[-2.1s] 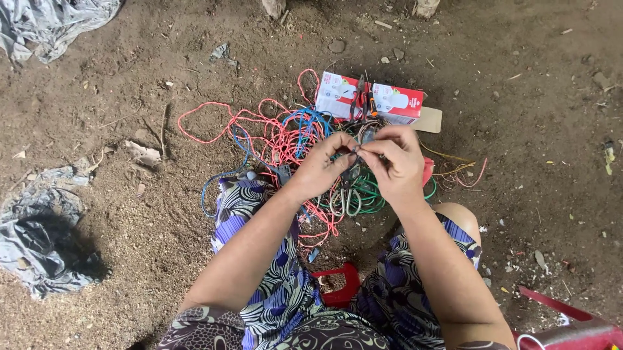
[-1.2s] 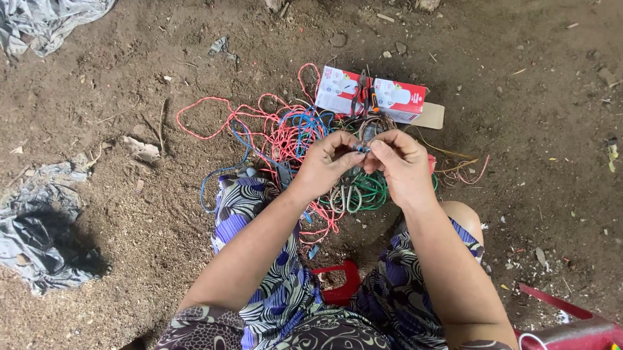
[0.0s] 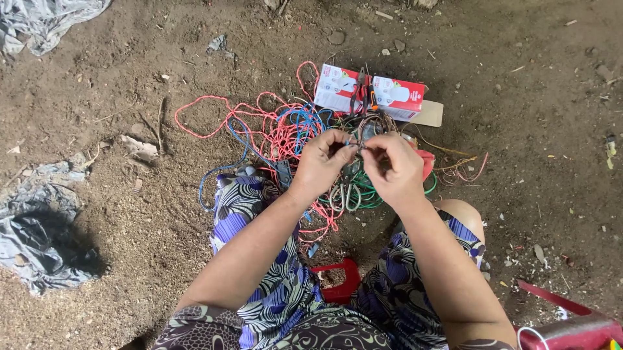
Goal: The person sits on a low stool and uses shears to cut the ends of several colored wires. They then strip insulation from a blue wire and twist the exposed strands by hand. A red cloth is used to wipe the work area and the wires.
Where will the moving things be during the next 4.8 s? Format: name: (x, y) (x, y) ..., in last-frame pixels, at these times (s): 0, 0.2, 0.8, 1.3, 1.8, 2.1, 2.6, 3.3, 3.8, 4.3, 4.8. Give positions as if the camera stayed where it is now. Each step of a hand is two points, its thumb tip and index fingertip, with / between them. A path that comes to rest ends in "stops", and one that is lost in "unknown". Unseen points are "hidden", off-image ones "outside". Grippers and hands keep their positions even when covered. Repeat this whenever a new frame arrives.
right hand: (364, 148)/(365, 145) (362, 146)/(362, 142) (364, 145)/(365, 147) (365, 148)/(369, 140) (360, 146)/(362, 145) (359, 148)/(361, 145) (366, 155)/(363, 161) (361, 146)/(363, 143) (367, 146)/(360, 155) (361, 149)/(363, 145) (363, 150)/(360, 162)

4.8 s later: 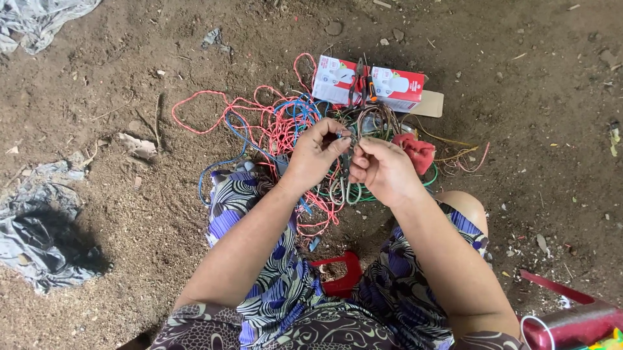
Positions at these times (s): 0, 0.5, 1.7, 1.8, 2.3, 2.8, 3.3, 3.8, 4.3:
blue wire: (343, 136) (344, 134) (338, 136) (340, 136) (345, 143) (342, 144) (341, 142) (344, 147) (350, 151)
left hand: (346, 136)/(344, 134) (343, 134)/(341, 133) (336, 132)/(337, 137) (338, 135)/(340, 139) (340, 142)/(337, 140) (336, 147)/(332, 144) (337, 141)/(338, 146) (339, 149)/(344, 142) (345, 156)/(353, 153)
right hand: (361, 142)/(358, 153) (359, 139)/(362, 133) (357, 139)/(359, 141) (357, 140)/(360, 142) (358, 141)/(355, 145) (356, 142)/(353, 145) (351, 142)/(347, 148) (353, 145)/(350, 148) (361, 139)/(359, 144)

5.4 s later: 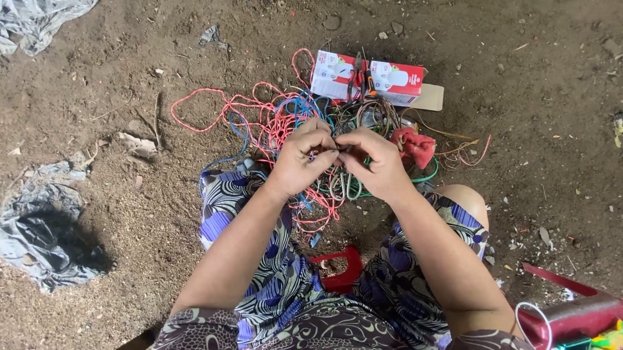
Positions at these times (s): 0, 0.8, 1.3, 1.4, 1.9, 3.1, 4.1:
left hand: (337, 150)/(334, 153) (332, 141)/(335, 133) (327, 138)/(329, 140) (325, 137)/(328, 142) (324, 142)/(329, 147) (327, 138)/(333, 136) (330, 143)/(335, 139)
right hand: (343, 152)/(337, 139) (345, 145)/(346, 130) (341, 145)/(346, 138) (342, 145)/(343, 139) (333, 149)/(334, 136) (343, 146)/(350, 133) (350, 143)/(345, 139)

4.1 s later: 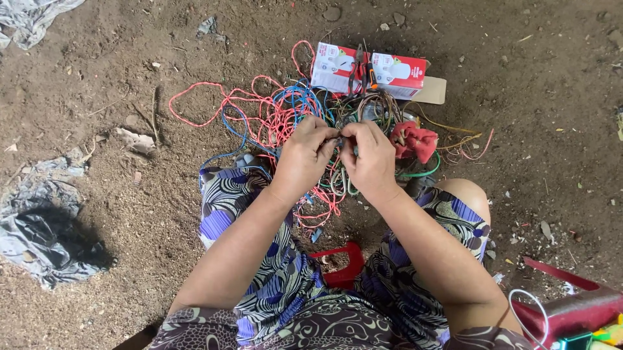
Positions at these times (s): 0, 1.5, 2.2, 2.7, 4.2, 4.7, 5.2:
blue wire: (339, 136) (328, 143) (328, 145) (307, 163) (321, 152) (279, 150) (299, 158)
left hand: (332, 138)/(336, 134) (325, 138)/(329, 143) (322, 145)/(327, 147) (303, 172)/(308, 167) (306, 164)/(308, 165) (293, 147)/(292, 147) (299, 155)/(296, 159)
right hand: (352, 138)/(347, 134) (334, 148)/(333, 139) (334, 146)/(333, 144) (314, 165)/(313, 161) (330, 166)/(334, 164) (410, 108)/(406, 98) (308, 171)/(307, 137)

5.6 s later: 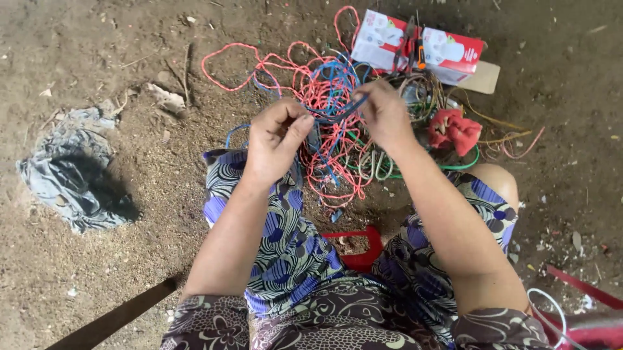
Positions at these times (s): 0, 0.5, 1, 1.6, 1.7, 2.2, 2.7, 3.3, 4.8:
blue wire: (329, 117) (355, 112) (319, 133) (305, 181) (324, 175) (338, 169) (337, 140) (340, 128) hidden
red cloth: (454, 130) (454, 130) (454, 130) (454, 130) (454, 130) (454, 130) (449, 125) (507, 113) (463, 97)
coil of brown and yellow wire: (419, 97) (419, 97) (419, 97) (419, 97) (419, 97) (419, 97) (419, 97) (419, 97) (403, 93)
left hand: (311, 115)/(309, 126) (315, 152)/(339, 144) (305, 135)/(303, 123) (292, 242)/(277, 193) (322, 218)/(314, 176) (343, 181)/(333, 182) (328, 157)/(322, 159) (326, 154)/(322, 150) unknown
right hand: (356, 99)/(352, 100) (332, 91)/(324, 84) (329, 130)/(321, 135) (345, 182)/(338, 179) (340, 189)/(335, 183) (351, 185)/(348, 173) (455, 124)/(455, 118) (534, 100)/(535, 95) (434, 92)/(434, 79)

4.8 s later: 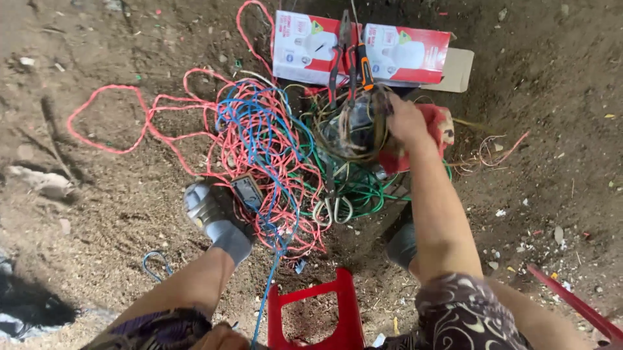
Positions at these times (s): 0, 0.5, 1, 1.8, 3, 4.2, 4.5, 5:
blue wire: hidden hidden (276, 258) (260, 313) outside outside outside outside
red cloth: (428, 134) (428, 134) (413, 133) (360, 166) hidden (279, 222) (420, 245) (303, 246)
coil of brown and yellow wire: (352, 124) (348, 124) (357, 123) (333, 133) (88, 11) (164, 102) stops
right hand: (391, 117)/(390, 96) (380, 115)/(389, 96) (403, 138)/(433, 111) (357, 168)/(374, 132) unknown

